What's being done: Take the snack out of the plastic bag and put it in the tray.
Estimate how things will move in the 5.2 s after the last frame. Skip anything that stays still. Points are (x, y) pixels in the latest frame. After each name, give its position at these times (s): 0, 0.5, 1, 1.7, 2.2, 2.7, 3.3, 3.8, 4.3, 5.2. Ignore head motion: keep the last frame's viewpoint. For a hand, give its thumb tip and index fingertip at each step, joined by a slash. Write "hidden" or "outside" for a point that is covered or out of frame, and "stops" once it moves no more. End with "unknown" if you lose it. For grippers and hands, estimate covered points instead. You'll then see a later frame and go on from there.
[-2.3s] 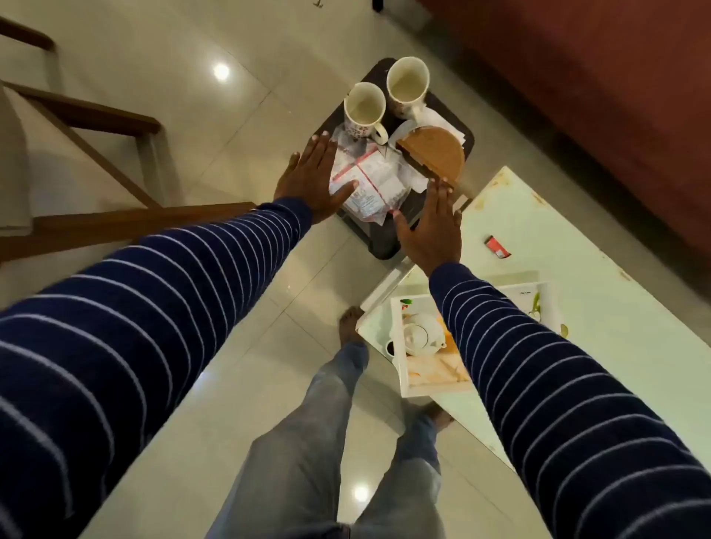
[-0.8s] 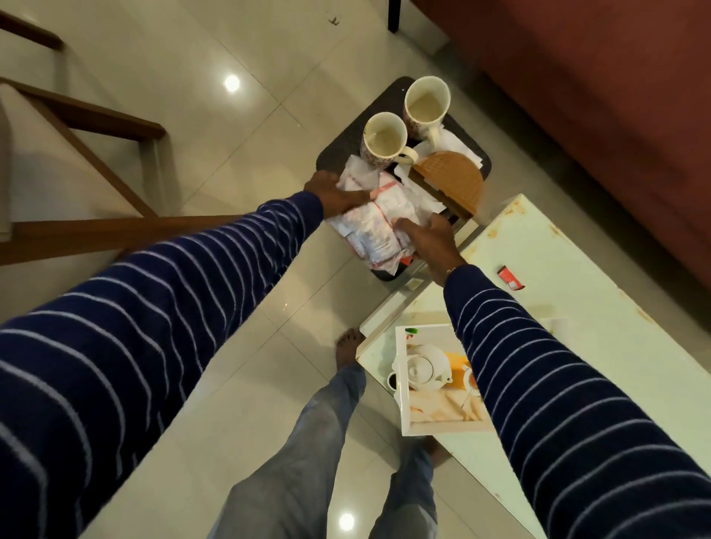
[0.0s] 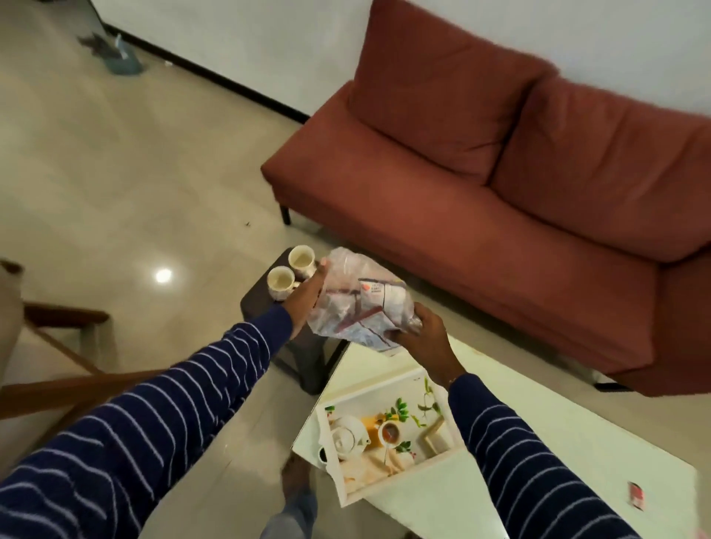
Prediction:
clear plastic zip bag with red seal: (361, 302) (554, 323) outside outside outside outside outside outside outside outside
left hand: (330, 259)/(340, 277) (550, 267)/(538, 282) outside outside outside outside outside outside outside unknown
right hand: (389, 335)/(397, 315) (570, 376)/(601, 362) outside outside outside outside outside outside outside outside

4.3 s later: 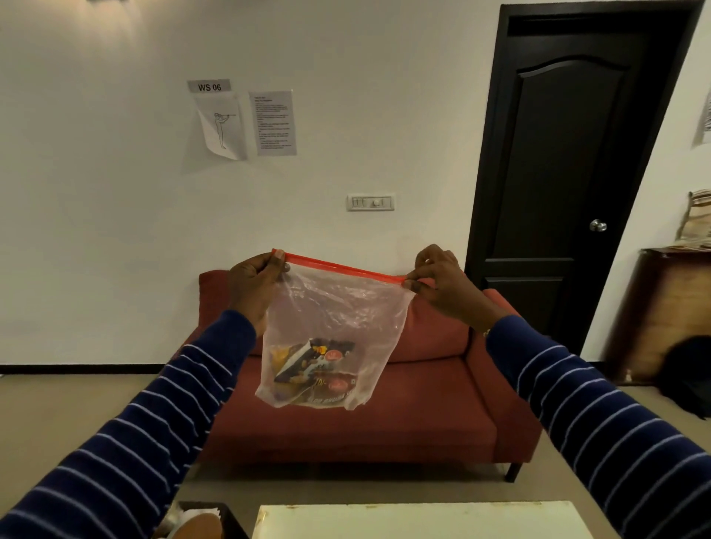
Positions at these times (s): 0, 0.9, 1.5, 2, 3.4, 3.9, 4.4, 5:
clear plastic zip bag with red seal: (331, 331) (359, 348) (382, 378) (397, 383) (380, 423) (380, 427) (372, 452) (312, 510)
black salted peanuts packet: hidden hidden hidden hidden hidden hidden (350, 404) (355, 390)
left hand: (280, 253)/(288, 262) (324, 263)/(328, 276) (345, 275)/(323, 281) (367, 290)/(365, 305) (343, 363)/(359, 348) (360, 362)/(368, 334) (344, 407)/(340, 381) (281, 526)/(279, 482)
right hand: (405, 287)/(402, 286) (357, 304)/(356, 269) (355, 287)/(360, 305) (361, 293)/(358, 306) (375, 362)/(365, 362) unknown

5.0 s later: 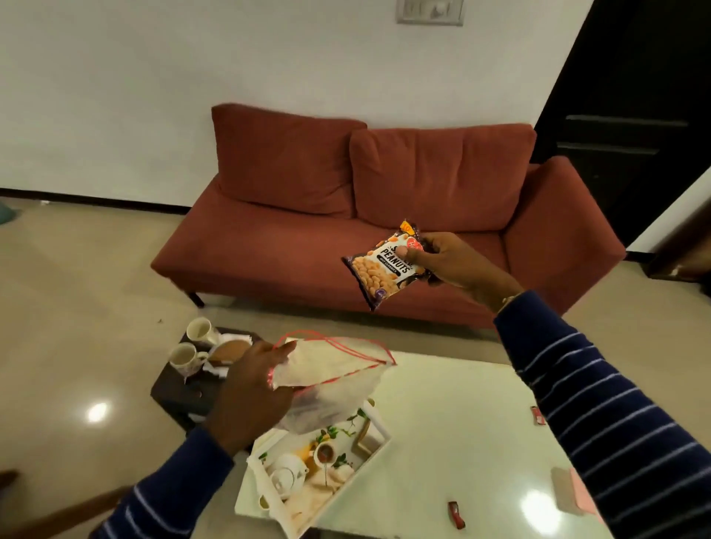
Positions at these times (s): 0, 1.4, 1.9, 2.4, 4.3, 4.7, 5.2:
clear plastic zip bag with red seal: (329, 378) (305, 435) (302, 433) (297, 431) (329, 436) (295, 433) (307, 455)
black salted peanuts packet: (388, 264) (348, 397) stops
red and yellow aloo bhujia packet: hidden hidden hidden (311, 442) (375, 427) stops
red and yellow aloo bhujia packet: hidden hidden hidden hidden hidden (353, 406) (366, 420)
left hand: (296, 389)/(295, 348) (300, 463)/(294, 426) (315, 457)/(312, 419) (294, 463)/(293, 419) (311, 471)/(303, 435) (284, 467)/(278, 433) (294, 496)/(296, 453)
right hand: (396, 248)/(398, 258) (310, 402)/(302, 410) unknown

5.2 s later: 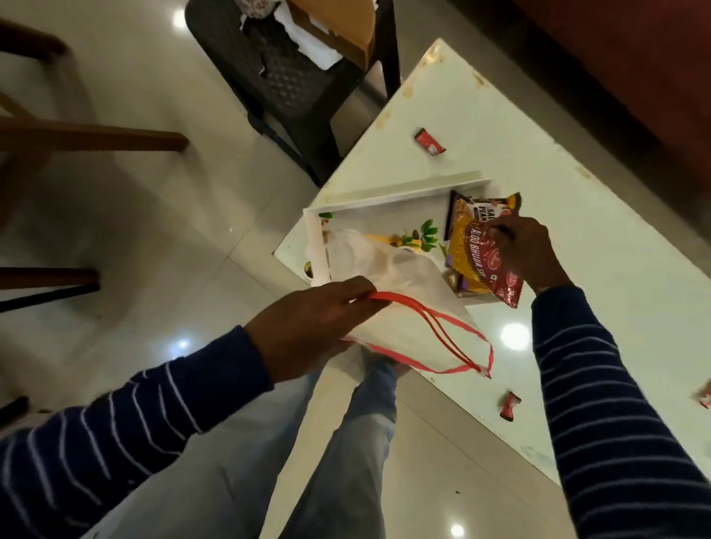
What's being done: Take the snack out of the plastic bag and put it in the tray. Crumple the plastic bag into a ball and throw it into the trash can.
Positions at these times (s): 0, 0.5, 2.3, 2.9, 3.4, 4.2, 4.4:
clear plastic zip bag with red seal: (400, 306) (418, 289) hidden hidden hidden hidden outside
red and yellow aloo bhujia packet: (484, 256) (472, 258) hidden (472, 247) stops
left hand: (353, 348)/(383, 293) (385, 302)/(395, 283) unknown
right hand: (498, 234)/(492, 230) (505, 230)/(511, 219) unknown

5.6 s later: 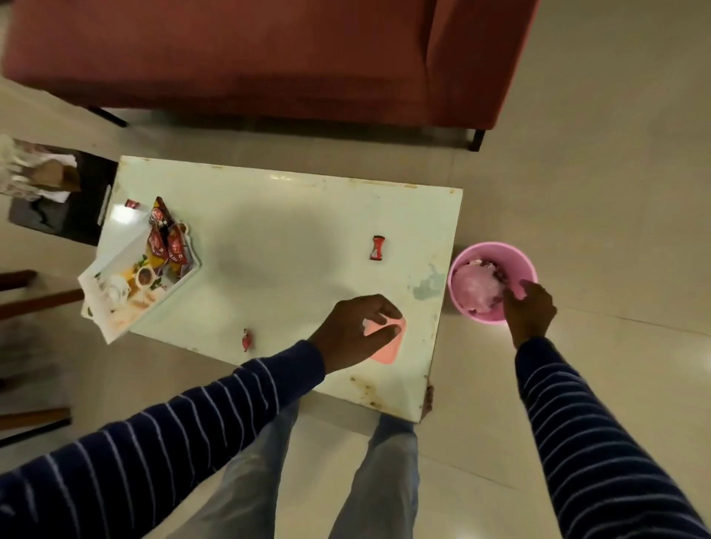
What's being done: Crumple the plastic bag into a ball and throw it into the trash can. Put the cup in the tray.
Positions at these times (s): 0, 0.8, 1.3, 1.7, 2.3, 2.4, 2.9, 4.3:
white patterned mug: (13, 181) (13, 181) (13, 181) (13, 181) (13, 181) (13, 181) (5, 181) (48, 242)
left hand: (397, 328)/(397, 321) (41, 309)/(62, 276) outside outside outside outside outside (5, 252)/(20, 221)
right hand: (508, 292)/(520, 285) (226, 253)/(228, 235) outside outside outside outside outside (18, 249)/(27, 252)

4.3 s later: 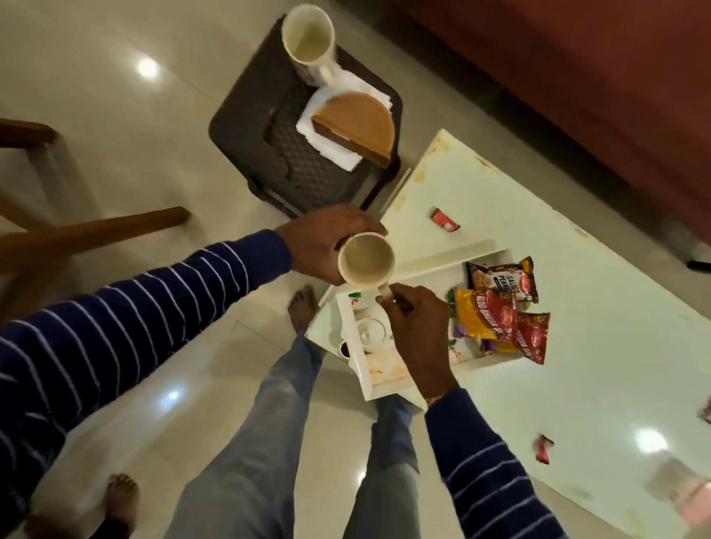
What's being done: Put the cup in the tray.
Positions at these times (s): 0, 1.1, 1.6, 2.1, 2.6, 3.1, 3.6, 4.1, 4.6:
white patterned mug: (366, 260) (370, 315) stops
white patterned mug: (310, 42) (310, 42) (310, 42) (309, 39) (310, 24) (424, 120) (453, 354) (403, 373) (395, 376)
left hand: (357, 291)/(381, 238) (356, 336)/(389, 288) (292, 160)/(282, 98) (296, 76)/(297, 1) (310, 59)/outside (422, 155)/(428, 78) (444, 381)/(459, 329) (385, 388)/(403, 350) (374, 387)/(395, 354)
right hand: (387, 298)/(388, 300) (372, 344)/(385, 335) (365, 186)/(386, 172) (315, 67)/(328, 63) (323, 67)/(329, 65) (433, 180)/(434, 174) (447, 401)/(447, 394) (402, 405)/(397, 410) (393, 406)/(389, 409)

